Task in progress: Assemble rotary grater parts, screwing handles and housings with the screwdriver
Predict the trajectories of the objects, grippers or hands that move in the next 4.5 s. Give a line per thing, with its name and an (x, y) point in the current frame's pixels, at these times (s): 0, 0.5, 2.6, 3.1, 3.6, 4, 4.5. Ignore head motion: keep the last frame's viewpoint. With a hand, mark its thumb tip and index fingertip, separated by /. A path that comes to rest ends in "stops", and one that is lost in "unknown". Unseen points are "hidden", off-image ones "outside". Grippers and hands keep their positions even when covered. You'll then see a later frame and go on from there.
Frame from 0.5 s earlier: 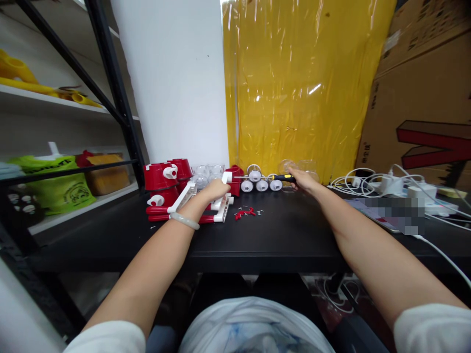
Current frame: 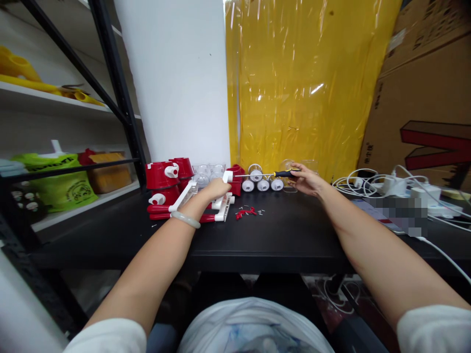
right hand: (288, 172)/(293, 166) (287, 168)/(291, 171) (288, 173)/(292, 166) (285, 172)/(289, 174) (292, 170)/(296, 164) (289, 167)/(292, 174) (296, 162)/(294, 172)

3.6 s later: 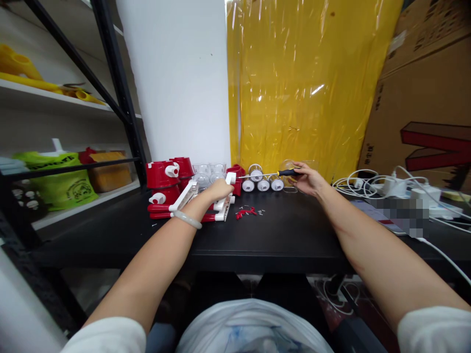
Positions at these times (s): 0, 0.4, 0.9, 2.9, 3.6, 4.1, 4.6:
left hand: (230, 190)/(232, 191) (230, 189)/(231, 189) (230, 190)/(233, 189) (230, 189)/(232, 189) (231, 190)/(231, 191) (237, 183)/(233, 190) (239, 180)/(232, 190)
right hand: (293, 170)/(297, 164) (290, 168)/(293, 174) (297, 162)/(295, 172) (290, 169)/(294, 173) (291, 170)/(295, 173) (291, 170)/(292, 176) unknown

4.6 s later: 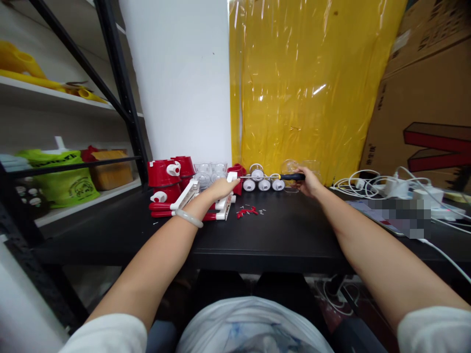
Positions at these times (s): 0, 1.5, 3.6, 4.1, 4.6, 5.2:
left hand: (240, 179)/(233, 190) (237, 188)/(237, 191) (238, 190)/(238, 192) (238, 188)/(237, 191) stops

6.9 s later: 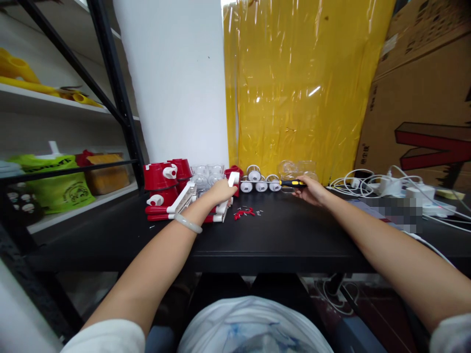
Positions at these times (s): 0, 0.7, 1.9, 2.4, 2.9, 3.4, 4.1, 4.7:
black and yellow screwdriver: (282, 182) (284, 186) (276, 194) (274, 186) (271, 176) stops
white crank handle with red grip: (226, 194) (227, 193) (231, 193) (238, 198) (237, 197) (236, 200) (237, 202) (242, 199)
left hand: (234, 190)/(234, 193) (242, 185)/(238, 189) (238, 170)/(241, 187) (245, 173)/(247, 192) (240, 171)/(245, 194) (236, 176)/(247, 201) (240, 179)/(248, 205) (244, 171)/(251, 194)
right hand: (296, 179)/(298, 179) (298, 179)/(302, 181) (280, 192)/(281, 190) (246, 186)/(250, 185) (248, 184)/(252, 189) (246, 188)/(246, 185) (245, 186)/(249, 191) (251, 177)/(256, 186)

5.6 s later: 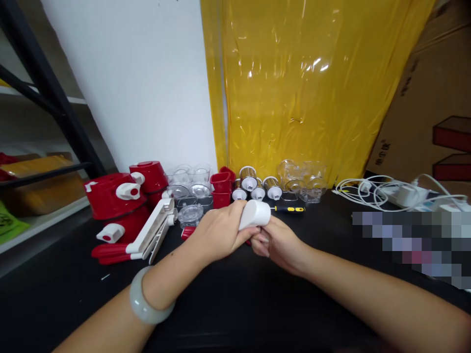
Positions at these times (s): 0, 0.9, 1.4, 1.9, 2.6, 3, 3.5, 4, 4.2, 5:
white crank handle with red grip: (249, 217) (253, 214) (251, 216) (247, 232) (257, 231) (257, 231) (256, 231) (209, 187) (206, 186) (231, 214)
white crank cover plate: hidden hidden hidden hidden hidden hidden hidden (264, 207) (257, 220) (256, 211)
left hand: (257, 227)/(246, 210) (255, 222)/(246, 205) (255, 228)/(247, 206) (248, 235)/(259, 217) (251, 234)/(263, 216) (251, 233)/(261, 213) (252, 235)/(261, 213) (221, 201)/(210, 163) (212, 187)/(219, 174) (252, 230)/(250, 203)
right hand: (254, 216)/(252, 222) (252, 220)/(257, 219) (257, 218)/(254, 221) (260, 231)/(260, 239) (262, 223)/(267, 236) (264, 221)/(266, 235) (268, 219)/(269, 232) (276, 197)/(280, 211) (265, 201)/(271, 211) (271, 203)/(271, 215)

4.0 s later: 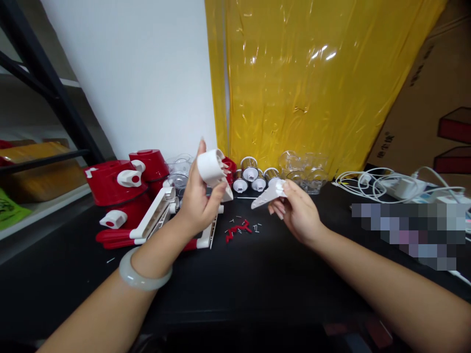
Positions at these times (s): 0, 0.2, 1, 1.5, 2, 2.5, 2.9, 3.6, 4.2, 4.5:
white crank handle with red grip: (213, 174) (209, 174) (234, 202) (221, 197) (201, 186) (202, 188) (206, 189) (212, 207) (221, 207) (240, 186)
white crank cover plate: (268, 195) (260, 208) (259, 200) (232, 211) (221, 233) (215, 235) stops
left hand: (226, 187)/(214, 150) (216, 174)/(222, 162) (255, 218)/(252, 192) (245, 207)/(241, 190) (217, 179)/(211, 173) (217, 181)/(212, 175) (221, 176)/(215, 184) (223, 181)/(230, 186) (234, 186)/(237, 190) (241, 208)/(242, 194)
right hand: (280, 185)/(282, 199) (268, 190)/(274, 200) (274, 192)/(274, 204) (247, 204)/(237, 197) (230, 223)/(226, 226) (222, 224)/(220, 222) (225, 219)/(224, 220) (227, 201)/(223, 200) (230, 198)/(230, 198) (245, 180)/(242, 182)

